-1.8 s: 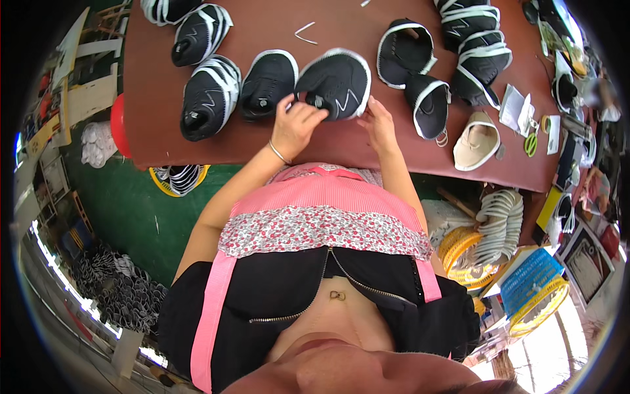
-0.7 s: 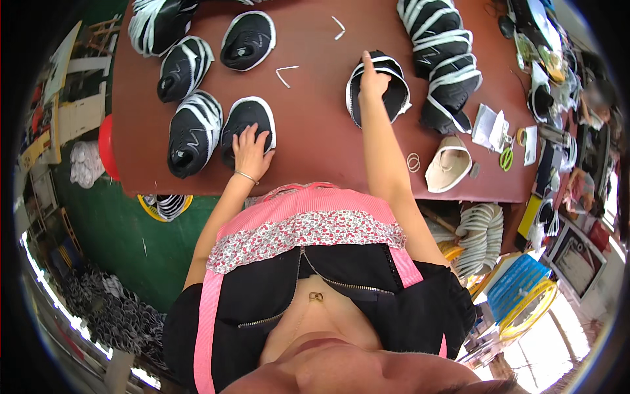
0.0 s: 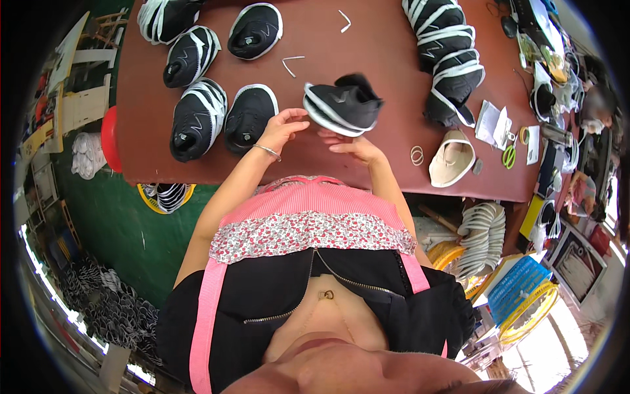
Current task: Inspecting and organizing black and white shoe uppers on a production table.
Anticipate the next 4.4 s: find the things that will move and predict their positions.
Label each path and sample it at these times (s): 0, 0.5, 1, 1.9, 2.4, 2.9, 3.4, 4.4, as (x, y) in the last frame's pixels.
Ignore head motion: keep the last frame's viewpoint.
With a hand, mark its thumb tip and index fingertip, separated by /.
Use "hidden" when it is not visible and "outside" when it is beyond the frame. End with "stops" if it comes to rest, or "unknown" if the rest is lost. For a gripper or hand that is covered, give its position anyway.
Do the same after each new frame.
black shoe upper with white trim: (335, 120) (399, 88) (376, 60) hidden hidden hidden (341, 114) (327, 125)
black shoe upper with white trim: (345, 102) (397, 91) (383, 62) (325, 124) (329, 123) (327, 128) (319, 127) (254, 114)
left hand: (303, 120)/(303, 111) (315, 144)/(316, 145) (305, 152)/(306, 152) (315, 155)/(307, 127) (308, 148)/(310, 123) (296, 133)/(302, 120) (318, 170)/(309, 155) (268, 143)/(261, 131)
right hand: (333, 150)/(324, 130) (405, 116)/(440, 99) (375, 87)/(381, 69) (338, 139)/(364, 119) (333, 149)/(319, 130) (332, 151)/(319, 139) (350, 137)/(344, 135) (348, 125)/(343, 125)

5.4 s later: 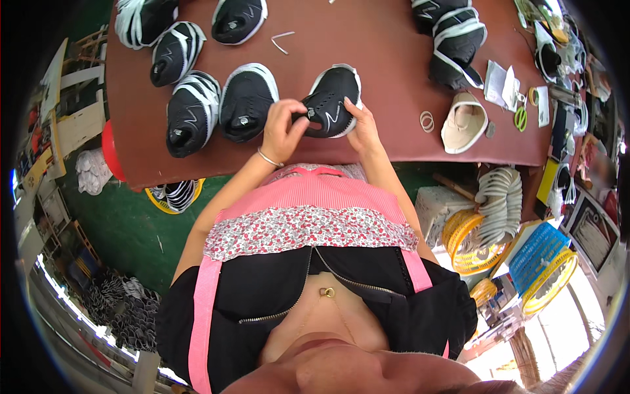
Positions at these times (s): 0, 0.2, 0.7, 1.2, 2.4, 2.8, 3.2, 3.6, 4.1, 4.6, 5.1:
black shoe upper with white trim: (333, 100) (319, 76) (241, 8) stops
black shoe upper with white trim: (456, 62) (456, 62) (456, 62) (462, 50) (429, 106) (415, 120) (416, 120) (421, 123) (429, 121) (424, 115) (392, 130)
left hand: (305, 120)/(302, 110) (311, 120)/(302, 111) (240, 31)/(233, 17) (337, 89)/(340, 76) (381, 93)/(376, 95) (379, 92)/(378, 88) (383, 79)/(381, 80) (310, 42)/(313, 43) (375, 159)/(398, 125) (399, 149)/(402, 135) (381, 158)/(373, 151)
right hand: (347, 100)/(342, 92) (346, 79)/(336, 70) (382, 106)/(380, 99) (421, 55)/(445, 53) (404, 135)/(405, 127) (398, 144)/(399, 138) (396, 144)/(397, 138) (392, 142)/(393, 139) (399, 103)/(398, 112) (422, 112)/(419, 105) (420, 111)/(417, 115)

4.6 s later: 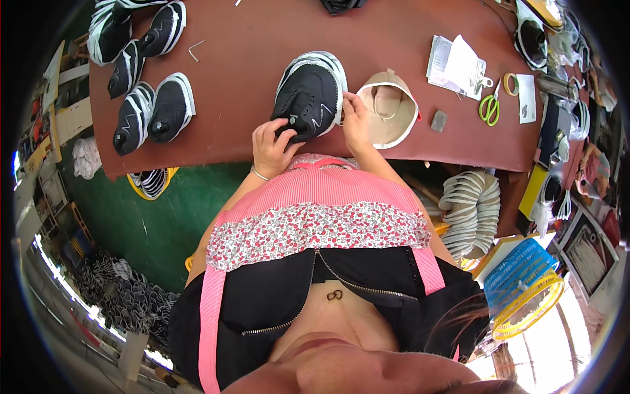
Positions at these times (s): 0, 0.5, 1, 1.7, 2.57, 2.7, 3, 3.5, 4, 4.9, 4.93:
black shoe upper with white trim: (307, 102) (263, 123) (291, 105) (148, 41) (152, 35) stops
black shoe upper with white trim: hidden hidden hidden (306, 98) (251, 101) (263, 105) (282, 95) (287, 94) (260, 107) (259, 115) (258, 115)
black shoe upper with white trim: hidden hidden hidden hidden (314, 93) (309, 91) (314, 84) (312, 83) (283, 94) (284, 100) (284, 100)
beige shoe upper: (388, 109) (388, 109) (388, 109) (388, 109) (388, 109) (388, 109) (388, 109) (388, 109) (376, 109) (367, 40) (367, 40)
red thread snips: hidden hidden hidden hidden hidden hidden hidden hidden hidden (369, 110) (356, 109)
left hand: (300, 143)/(292, 128) (278, 153)/(273, 146) (296, 151)/(284, 139) (136, 61)/(133, 51) (256, 135)/(251, 117) (270, 141)/(261, 131) (286, 132)/(279, 119) (288, 132)/(284, 120) (271, 141)/(264, 127) (289, 101)/(283, 99) (289, 100)/(284, 99)
right hand: (341, 101)/(340, 94) (334, 100)/(335, 105) (325, 100)/(322, 104) (330, 107)/(344, 96) (336, 112)/(345, 106) (333, 109)/(338, 103) (331, 100)/(339, 93) (321, 90)/(327, 91) (401, 102)/(414, 95) (372, 106)/(376, 102) (363, 107)/(367, 102)

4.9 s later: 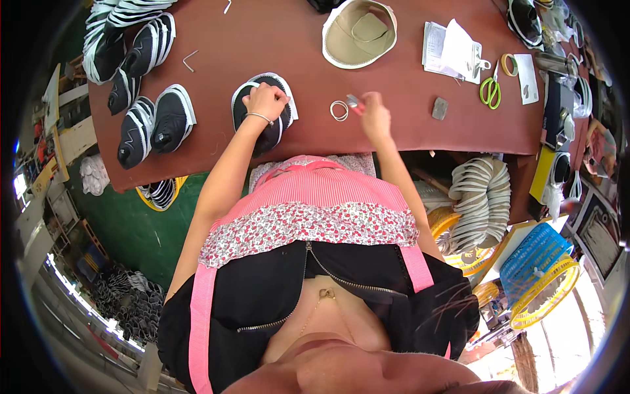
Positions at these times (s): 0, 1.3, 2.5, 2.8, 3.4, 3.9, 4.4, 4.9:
black shoe upper with white trim: (259, 118) (262, 119) (203, 115) (168, 128) (167, 119) stops
black shoe upper with white trim: (282, 100) (282, 98) (223, 99) (180, 109) hidden hidden hidden hidden
red thread snips: (355, 103) (315, 100) (374, 82) stops
black shoe upper with white trim: hidden hidden outside outside outside (268, 23) (288, 91) (282, 84)
left hand: (288, 100)/(282, 100) (289, 96)/(284, 98) (211, 158)/(210, 151) (172, 161)/(168, 152) (189, 122)/(187, 119) (268, 95)/(253, 70) (277, 123)/(266, 101) (255, 88)/(255, 82)
right hand: (362, 101)/(367, 96) (311, 107)/(320, 99) (347, 61)/(352, 48) outside outside (283, 2)/(291, 1) (312, 68)/(329, 59) (294, 112)/(277, 94)

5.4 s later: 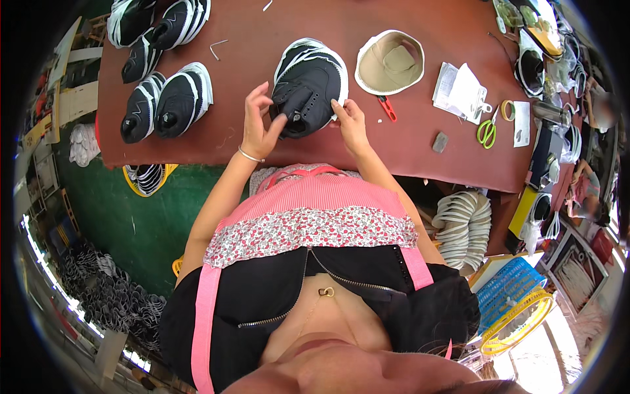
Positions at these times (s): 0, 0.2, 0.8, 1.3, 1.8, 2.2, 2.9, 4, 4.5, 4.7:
black shoe upper with white trim: (306, 98) (301, 94) (237, 84) (284, 100) (254, 95) (172, 113) (174, 106) stops
black shoe upper with white trim: hidden hidden hidden hidden (285, 66) (285, 66) (295, 73) (231, 91) stops
black shoe upper with white trim: hidden hidden hidden hidden hidden hidden hidden (310, 82) (280, 90) (266, 96)
left hand: (282, 114)/(273, 100) (295, 138)/(287, 129) (243, 117)/(229, 112) (289, 142)/(277, 133) (257, 144)/(247, 136) (175, 146)/(169, 135) (293, 132)/(287, 120) (251, 133)/(243, 129) (289, 129)/(283, 118) (275, 125)/(274, 116)
right hand: (332, 101)/(333, 101) (328, 96)/(327, 99) (332, 94)/(339, 96) (318, 89)/(316, 90) (281, 97)/(272, 88) (294, 81)/(293, 76) (340, 89)/(342, 87) (342, 91)/(341, 94) (309, 101)/(309, 102) (340, 79)/(344, 80)

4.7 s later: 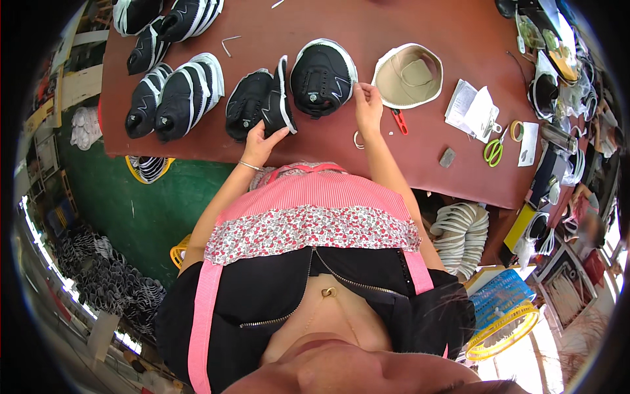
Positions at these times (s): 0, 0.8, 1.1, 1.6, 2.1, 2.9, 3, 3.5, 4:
black shoe upper with white trim: (279, 98) (274, 95) (254, 41) (254, 31) stops
black shoe upper with white trim: hidden (327, 73) (323, 84) (328, 99) (247, 108) (255, 98) stops
black shoe upper with white trim: outside outside outside outside outside outside outside outside (321, 109)
left hand: (286, 129)/(286, 119) (282, 118)/(272, 108) (258, 74)/(246, 65) (281, 99)/(274, 86) (253, 148)/(250, 139) (257, 137)/(255, 129) (256, 136)/(255, 129) (257, 135)/(255, 127) (299, 138)/(288, 124)
right hand: (356, 86)/(359, 87) (346, 74)/(342, 79) (345, 85)/(337, 86) (346, 98)/(342, 98) (284, 102)/(282, 98) outside outside (367, 12)/(376, 2) (317, 146)/(327, 135)

